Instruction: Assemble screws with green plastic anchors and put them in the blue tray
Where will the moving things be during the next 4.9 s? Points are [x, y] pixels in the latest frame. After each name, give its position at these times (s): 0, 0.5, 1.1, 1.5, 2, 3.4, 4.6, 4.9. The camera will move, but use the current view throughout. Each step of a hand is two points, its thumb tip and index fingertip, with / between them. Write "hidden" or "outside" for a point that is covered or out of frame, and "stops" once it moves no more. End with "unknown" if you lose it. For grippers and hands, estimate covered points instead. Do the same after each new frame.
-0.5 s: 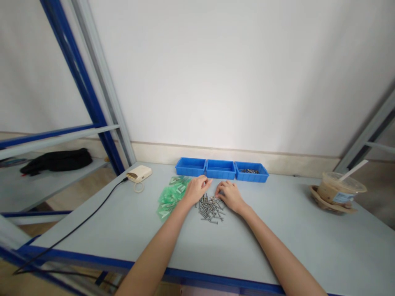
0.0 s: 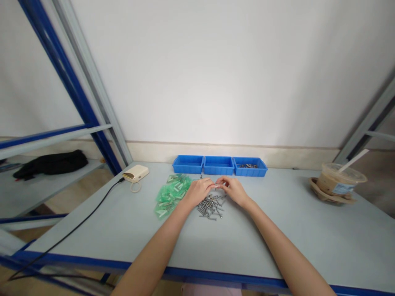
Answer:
left hand: [216, 185]/[215, 189] [218, 184]/[217, 190] [219, 185]/[217, 188] [219, 184]/[216, 188] [219, 184]/[217, 185] [215, 179]/[212, 191] [216, 184]/[217, 181] [214, 179]/[214, 177]

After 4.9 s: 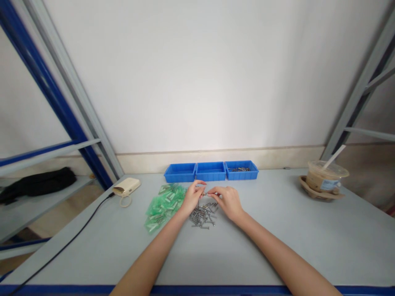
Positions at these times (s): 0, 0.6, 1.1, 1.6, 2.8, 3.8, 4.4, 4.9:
small translucent plastic anchor: [203, 194] [205, 194] [210, 190] stops
dark metal screw: [207, 194] [208, 194] [214, 190] stops
left hand: [205, 187]/[205, 185] [206, 187]/[207, 186] [209, 190]/[211, 193] [212, 190]/[214, 198] [211, 189]/[212, 197] [210, 188]/[209, 201] [210, 189]/[210, 199] [212, 191]/[212, 197]
right hand: [210, 195]/[207, 194] [211, 193]/[209, 196] [215, 187]/[214, 190] [216, 188]/[213, 189] [214, 191]/[212, 191] [212, 196]/[212, 195] [213, 194]/[211, 191] [213, 194]/[211, 190]

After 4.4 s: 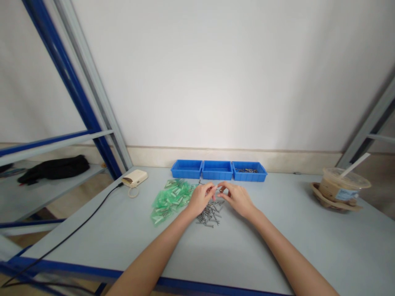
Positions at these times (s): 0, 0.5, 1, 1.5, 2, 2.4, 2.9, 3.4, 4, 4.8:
right hand: [219, 193]/[218, 190] [219, 192]/[218, 189] [222, 189]/[224, 195] [221, 192]/[220, 192] [221, 191]/[219, 191] [220, 191]/[221, 197] [222, 187]/[223, 199] [219, 188]/[218, 191] [217, 189]/[218, 196] [219, 188]/[221, 196]

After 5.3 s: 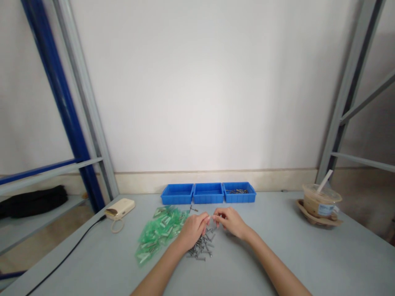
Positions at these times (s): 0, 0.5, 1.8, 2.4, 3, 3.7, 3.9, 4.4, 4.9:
left hand: [209, 218]/[210, 229] [210, 215]/[208, 230] [209, 213]/[207, 229] [211, 215]/[211, 228] [211, 215]/[212, 224] [211, 214]/[211, 223] stops

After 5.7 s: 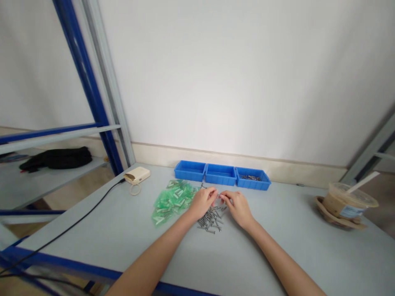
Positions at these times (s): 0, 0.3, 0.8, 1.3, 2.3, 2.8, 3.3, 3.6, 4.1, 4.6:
small translucent plastic anchor: [217, 195] [222, 196] [219, 197] [217, 192] [219, 193] [217, 192] [216, 192] [205, 180] stops
dark metal screw: [220, 196] [224, 196] [222, 198] [221, 193] [223, 192] [221, 193] [219, 193] [230, 186] [239, 174] hidden

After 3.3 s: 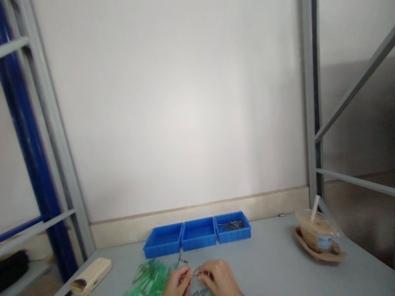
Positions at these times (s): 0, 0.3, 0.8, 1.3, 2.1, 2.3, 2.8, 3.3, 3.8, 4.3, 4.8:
small translucent plastic anchor: [193, 272] [178, 260] [178, 257] [180, 255] [187, 265] [195, 267] [195, 272] [194, 269] [193, 270] [193, 270] [196, 272]
dark metal screw: [198, 272] [208, 257] [215, 236] hidden hidden hidden hidden hidden hidden hidden hidden
dark metal screw: hidden hidden hidden hidden [196, 288] [200, 266] [199, 270] [197, 269] [196, 270] [197, 269] [200, 271]
left hand: [195, 269]/[189, 286] [181, 261]/[179, 275] [178, 257]/[179, 269] [182, 257]/[183, 268] [189, 263]/[190, 276] [196, 270]/[195, 266] [195, 272]/[193, 277] [193, 268]/[192, 281] [193, 266]/[193, 276] [193, 268]/[193, 280] [196, 269]/[195, 277]
right hand: [198, 280]/[195, 280] [209, 259]/[209, 267] [217, 234]/[214, 233] [193, 285]/[190, 280] [198, 286]/[199, 288] [200, 268]/[200, 268] [199, 271]/[198, 271] [197, 273]/[195, 272] [197, 272]/[197, 272] [197, 272]/[199, 276] [197, 271]/[196, 273]

